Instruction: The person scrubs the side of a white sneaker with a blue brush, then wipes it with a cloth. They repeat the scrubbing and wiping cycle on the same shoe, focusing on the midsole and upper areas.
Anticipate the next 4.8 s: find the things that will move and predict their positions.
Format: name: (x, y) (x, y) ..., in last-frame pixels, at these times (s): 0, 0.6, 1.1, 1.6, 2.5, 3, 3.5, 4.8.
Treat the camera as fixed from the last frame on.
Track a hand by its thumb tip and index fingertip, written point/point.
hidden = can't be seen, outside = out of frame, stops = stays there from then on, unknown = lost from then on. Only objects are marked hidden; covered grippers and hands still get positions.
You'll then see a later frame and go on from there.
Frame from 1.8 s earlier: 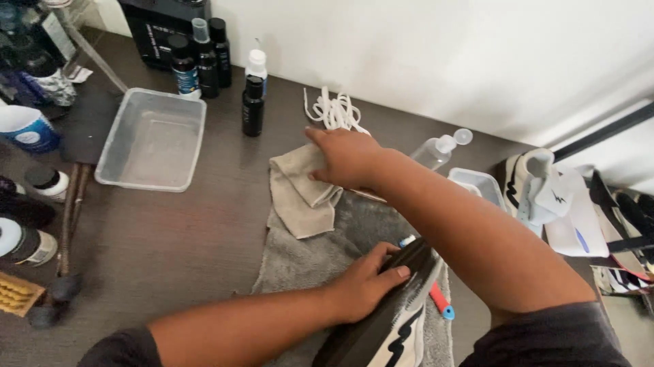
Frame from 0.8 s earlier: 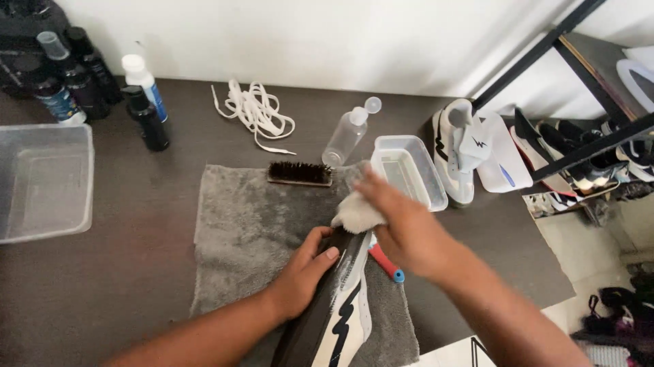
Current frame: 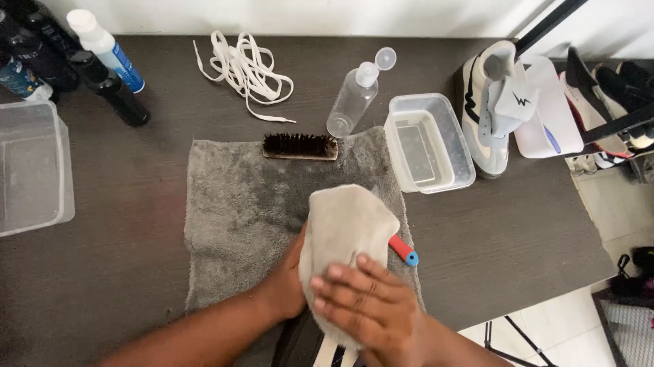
beige cleaning cloth: (345, 243) (444, 298) (366, 227) (303, 297) (369, 228) (367, 239) (312, 312) (378, 236)
white sneaker with black zigzag stripe: (322, 336) (333, 306) (337, 313) (347, 264) (336, 316) (326, 325) (350, 275) (330, 328)
left hand: (331, 246)/(335, 220) (334, 241)/(345, 225) (336, 238)/(349, 227) (334, 242)/(340, 216) (336, 243)/(345, 230) (338, 242)/(348, 225) (339, 247)/(343, 227) (340, 241)/(350, 226)
right hand: (349, 329)/(314, 307) (510, 284)/(461, 252) (387, 236)/(363, 210) outside (383, 241)/(354, 225) (365, 307)/(339, 285) outside (385, 295)/(343, 282)

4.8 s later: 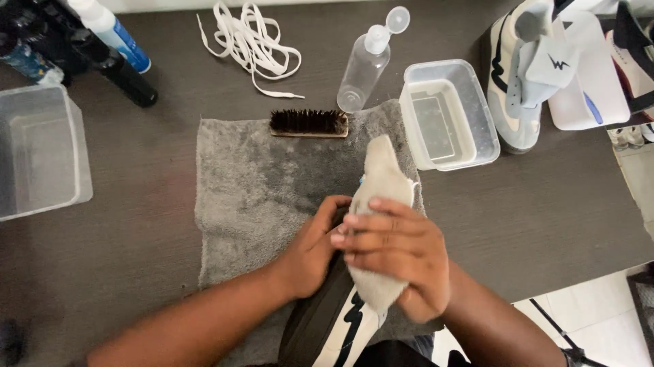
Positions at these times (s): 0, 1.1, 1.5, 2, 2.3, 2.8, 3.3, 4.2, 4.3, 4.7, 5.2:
beige cleaning cloth: (382, 219) (331, 287) (335, 279) (355, 198) (322, 260) outside (391, 251) (238, 180) stops
red and blue scrub brush: (409, 225) (409, 225) (409, 225) (409, 225) (409, 225) (409, 225) (409, 225) (409, 225) (409, 225) (400, 216) (407, 198)
white sneaker with black zigzag stripe: (335, 311) (339, 271) (334, 301) (340, 299) (329, 304) (348, 281) (336, 307) (338, 286) (339, 277) (337, 268) (337, 270)
left hand: (346, 224)/(358, 208) (343, 219)/(351, 202) (342, 221)/(350, 203) (341, 222)/(357, 204) (339, 220)/(349, 204) (346, 221)/(358, 211) (360, 240)/(355, 207) (338, 203)/(350, 191) (334, 201)/(348, 193) (325, 194)/(341, 193) (327, 200)/(345, 197)
right hand: (388, 281)/(345, 267) (416, 331)/(378, 309) (366, 316)/(372, 287) (379, 233)/(364, 214) (347, 304)/(330, 288) outside (436, 322)/(421, 261) (307, 181)/(293, 146) (384, 185)/(373, 159) (407, 235)/(418, 213) (405, 222)/(420, 212)

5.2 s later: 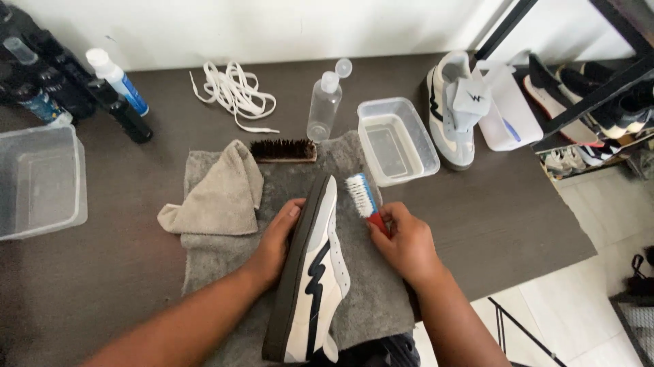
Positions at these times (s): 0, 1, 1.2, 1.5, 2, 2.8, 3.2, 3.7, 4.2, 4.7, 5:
red and blue scrub brush: (369, 207) (408, 219) (413, 238) (406, 244) (344, 176) (354, 168) (351, 190) (351, 185) (351, 187) (350, 187) (360, 170)
white sneaker with black zigzag stripe: (310, 270) (313, 271) (312, 270) (314, 269) (319, 266) (323, 263) stops
left hand: (297, 206)/(314, 206) (300, 208)/(317, 207) (300, 210)/(318, 207) (303, 209)/(320, 211) (304, 211)/(323, 213) (313, 215)/(327, 215) (313, 216)/(329, 213) (315, 218)/(329, 214) (316, 220)/(331, 212) (314, 218)/(329, 204) (314, 218)/(329, 216)
right hand: (369, 228)/(381, 218) (397, 226)/(409, 226) (395, 220)/(405, 223) (396, 221)/(402, 209) (356, 165)/(339, 142) (340, 214)/(329, 173) (338, 240)/(322, 199) (342, 232)/(321, 199) (340, 233)/(321, 200) (338, 234)/(318, 206) (339, 227)/(323, 196)

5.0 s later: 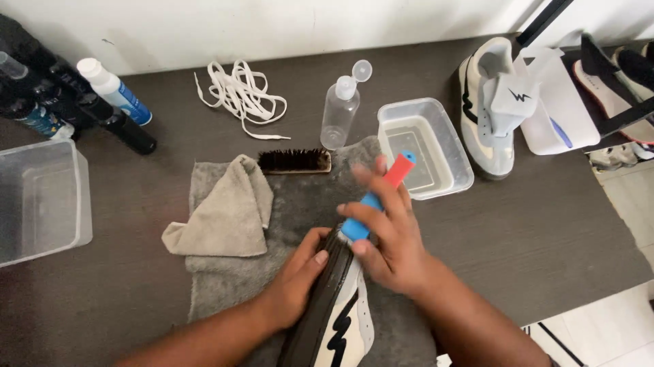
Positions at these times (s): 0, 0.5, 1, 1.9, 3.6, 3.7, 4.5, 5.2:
red and blue scrub brush: (376, 199) (378, 196) (378, 197) (355, 239) (372, 200) (359, 229) (366, 201) (350, 248)
white sneaker with black zigzag stripe: (333, 306) (334, 304) (334, 304) (325, 315) (334, 292) (334, 304) (330, 288) (320, 301)
right hand: (350, 275)/(332, 233) (363, 259)/(341, 223) (366, 261)/(342, 224) (346, 293)/(328, 259) (362, 258)/(338, 229) (354, 287)/(328, 255) (355, 267)/(330, 233) (342, 311)/(321, 279)

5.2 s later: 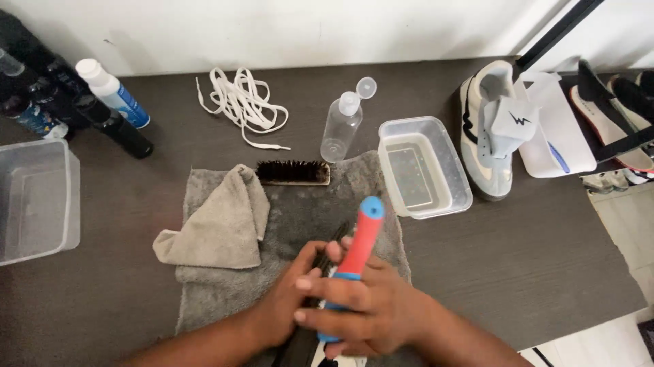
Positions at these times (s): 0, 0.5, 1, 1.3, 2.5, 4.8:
red and blue scrub brush: (350, 268) (343, 274) (347, 264) (355, 255) (374, 234) (369, 241)
white sneaker with black zigzag stripe: (317, 321) (313, 323) (314, 333) (319, 330) (322, 333) (316, 334)
right hand: (340, 336)/(319, 299) (330, 336)/(320, 294) (331, 294)/(326, 257) (330, 295)/(310, 272) (337, 309)/(315, 284) (337, 314)/(313, 284)

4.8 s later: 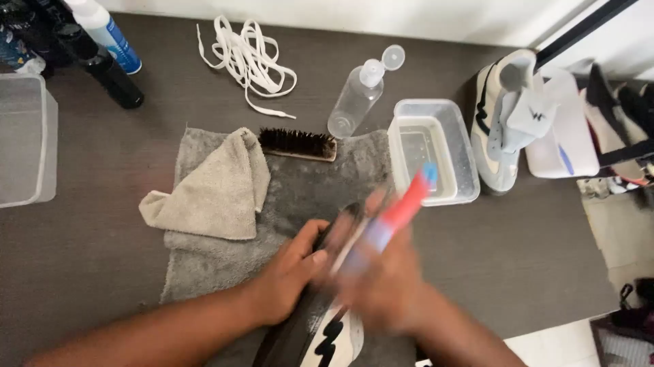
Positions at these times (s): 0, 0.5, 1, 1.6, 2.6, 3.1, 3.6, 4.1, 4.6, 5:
red and blue scrub brush: (386, 224) (390, 213) (392, 207) (393, 221) (353, 264) (356, 262) (386, 218) (434, 189) (423, 209) (365, 210)
white sneaker with black zigzag stripe: (318, 314) (322, 306) (319, 308) (329, 305) (313, 304) (314, 306) (316, 314) (329, 304) (320, 295) (317, 295)
left hand: (328, 251)/(342, 242) (330, 250)/(342, 240) (328, 253)/(342, 240) (332, 253)/(346, 240) (327, 253)/(339, 243) (330, 255)/(342, 242) (327, 251)/(337, 237) (331, 250)/(345, 242) (314, 235)/(335, 234) (308, 228)/(331, 232)
right hand: (345, 297)/(323, 264) (356, 268)/(335, 250) (370, 269)/(346, 229) (379, 280)/(345, 240) (345, 325)/(314, 297) (331, 320)/(309, 296) (333, 251)/(332, 236) (415, 243)/(401, 200) (375, 263)/(401, 235) (352, 266)/(359, 233)

